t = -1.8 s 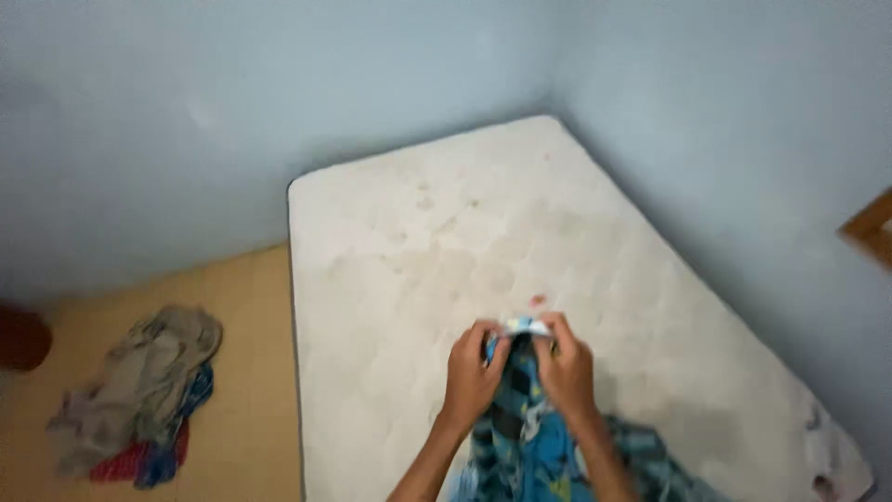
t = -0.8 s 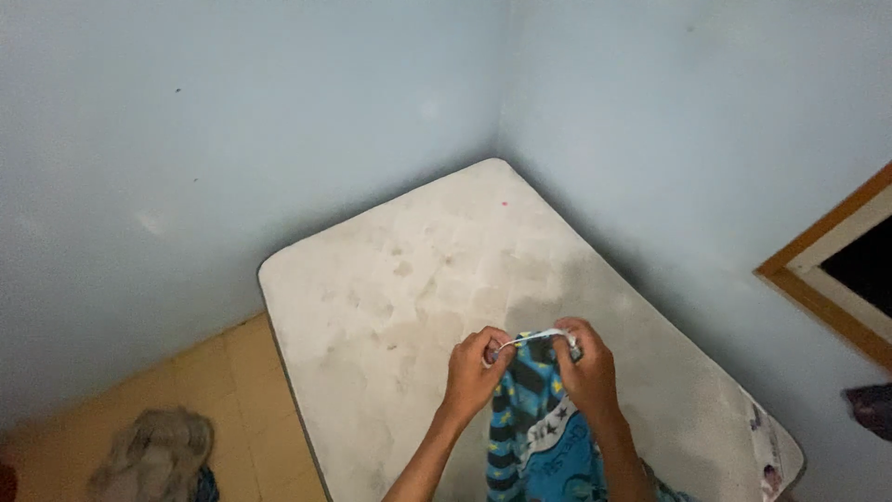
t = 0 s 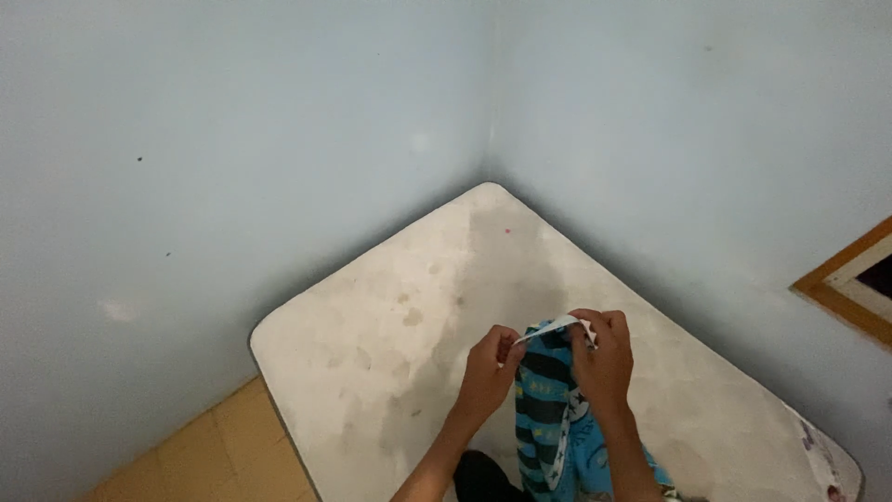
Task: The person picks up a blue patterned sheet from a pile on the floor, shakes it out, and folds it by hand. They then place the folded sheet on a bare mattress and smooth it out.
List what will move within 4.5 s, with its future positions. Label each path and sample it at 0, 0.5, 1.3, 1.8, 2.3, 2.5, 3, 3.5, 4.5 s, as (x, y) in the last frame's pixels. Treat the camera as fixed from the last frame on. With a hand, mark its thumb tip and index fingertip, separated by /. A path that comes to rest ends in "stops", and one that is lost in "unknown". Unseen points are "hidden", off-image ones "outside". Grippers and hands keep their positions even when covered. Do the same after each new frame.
blue patterned Chelsea bed sheet: (560, 430) (554, 280) (498, 216) (513, 241) (511, 255) (508, 261) (510, 264) (533, 248) (524, 227)
left hand: (522, 341)/(519, 344) (524, 207)/(522, 212) (487, 185)/(485, 186) (482, 206)/(482, 206) (486, 216)/(485, 218) (485, 223)/(484, 226) (486, 219)/(486, 220) (505, 196)/(503, 199) (502, 184)/(508, 177)
right hand: (577, 325)/(573, 316) (567, 206)/(564, 199) (508, 185)/(510, 180) (502, 210)/(506, 206) (504, 221)/(507, 218) (502, 229)/(506, 228) (502, 231)/(508, 226) (516, 210)/(526, 199) (505, 194)/(515, 181)

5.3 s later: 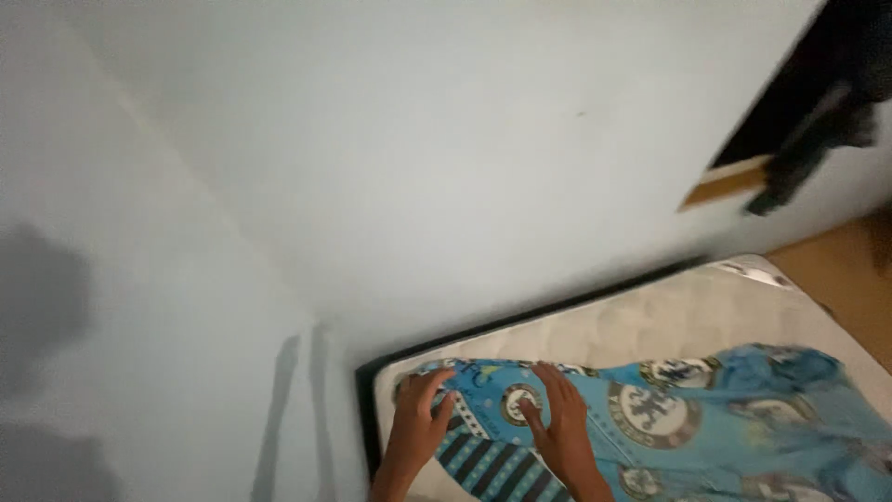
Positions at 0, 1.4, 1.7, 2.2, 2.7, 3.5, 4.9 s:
left hand: (454, 391)/(457, 371) outside outside outside outside unknown
right hand: (524, 401)/(533, 367) outside outside outside outside unknown

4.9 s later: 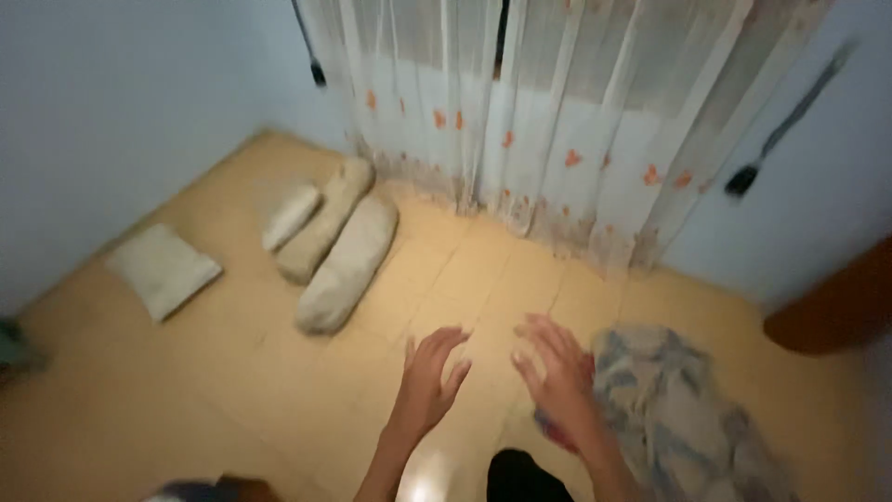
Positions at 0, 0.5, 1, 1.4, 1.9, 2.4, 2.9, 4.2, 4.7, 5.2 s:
left hand: (466, 362)/(469, 338) (453, 279)/(449, 260) (395, 352)/(378, 334) outside outside outside outside outside outside outside
right hand: (516, 353)/(516, 332) (486, 272)/(480, 258) (420, 310)/(406, 300) (318, 472)/(294, 468) outside outside outside outside outside outside

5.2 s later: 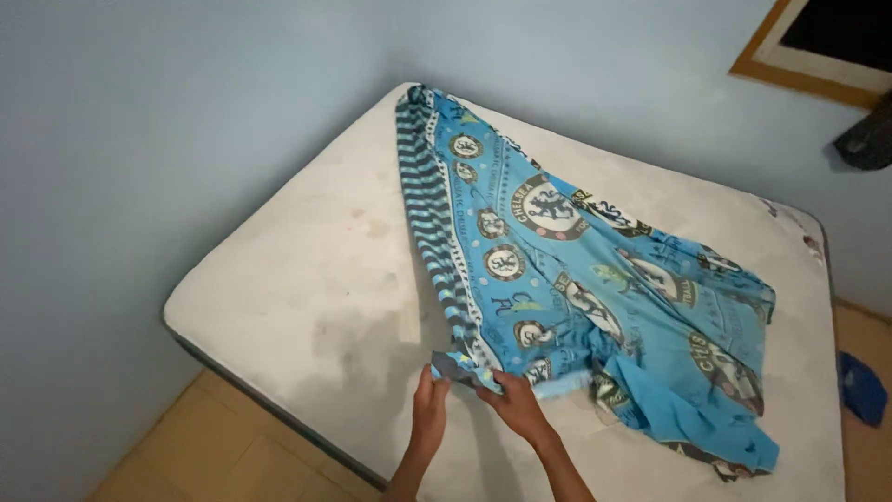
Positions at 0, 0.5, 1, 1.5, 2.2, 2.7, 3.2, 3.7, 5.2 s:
blue patterned Chelsea bed sheet: (571, 272) (503, 287) (402, 279) (316, 213) (311, 178) (289, 173) (275, 178) (266, 178) (337, 239)
left hand: (445, 378)/(440, 387) (325, 365)/(326, 361) (217, 364)/(233, 358) (158, 324)/(165, 316) (138, 265)/(141, 266) (131, 261)/(131, 265) (126, 262)/(139, 269) (133, 243)/(142, 246) (320, 373)/(327, 378)
right hand: (476, 385)/(497, 394) (370, 366)/(366, 369) (248, 361)/(247, 358) (174, 318)/(179, 320) (164, 258)/(148, 253) (150, 233)/(141, 231) (158, 240)/(146, 242) (161, 241)/(153, 236) (339, 416)/(345, 408)

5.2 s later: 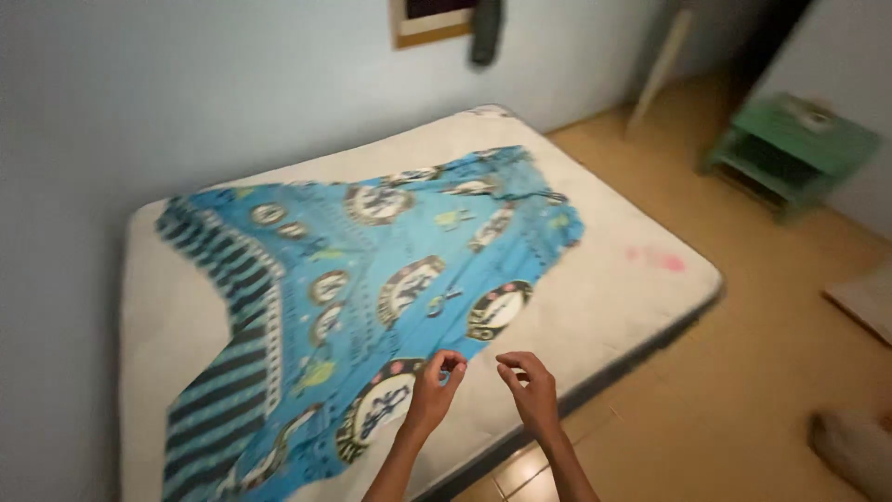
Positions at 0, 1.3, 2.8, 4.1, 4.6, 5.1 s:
left hand: (462, 364)/(465, 366) (770, 345)/(785, 338) outside outside outside outside
right hand: (501, 366)/(496, 361) (802, 372)/(806, 364) outside outside outside outside

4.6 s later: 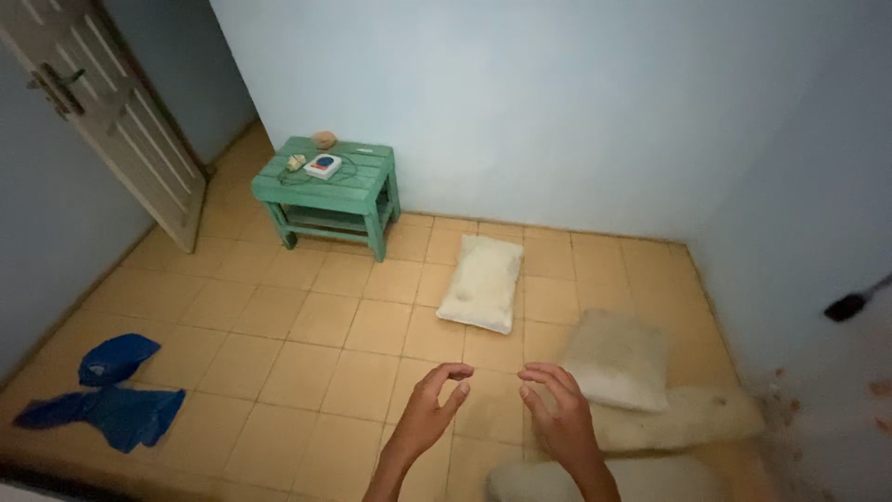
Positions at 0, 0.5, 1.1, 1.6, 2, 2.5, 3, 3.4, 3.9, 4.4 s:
left hand: (466, 384)/(472, 372) (367, 304)/(373, 297) (284, 263)/(289, 262) (241, 244)/(238, 240) (138, 280)/(138, 279) (19, 323)/(17, 323) outside outside outside outside
right hand: (525, 389)/(520, 377) (416, 302)/(413, 294) (337, 246)/(331, 244) (270, 217)/(264, 218) (173, 254)/(167, 257) (63, 289)/(53, 292) outside outside outside outside

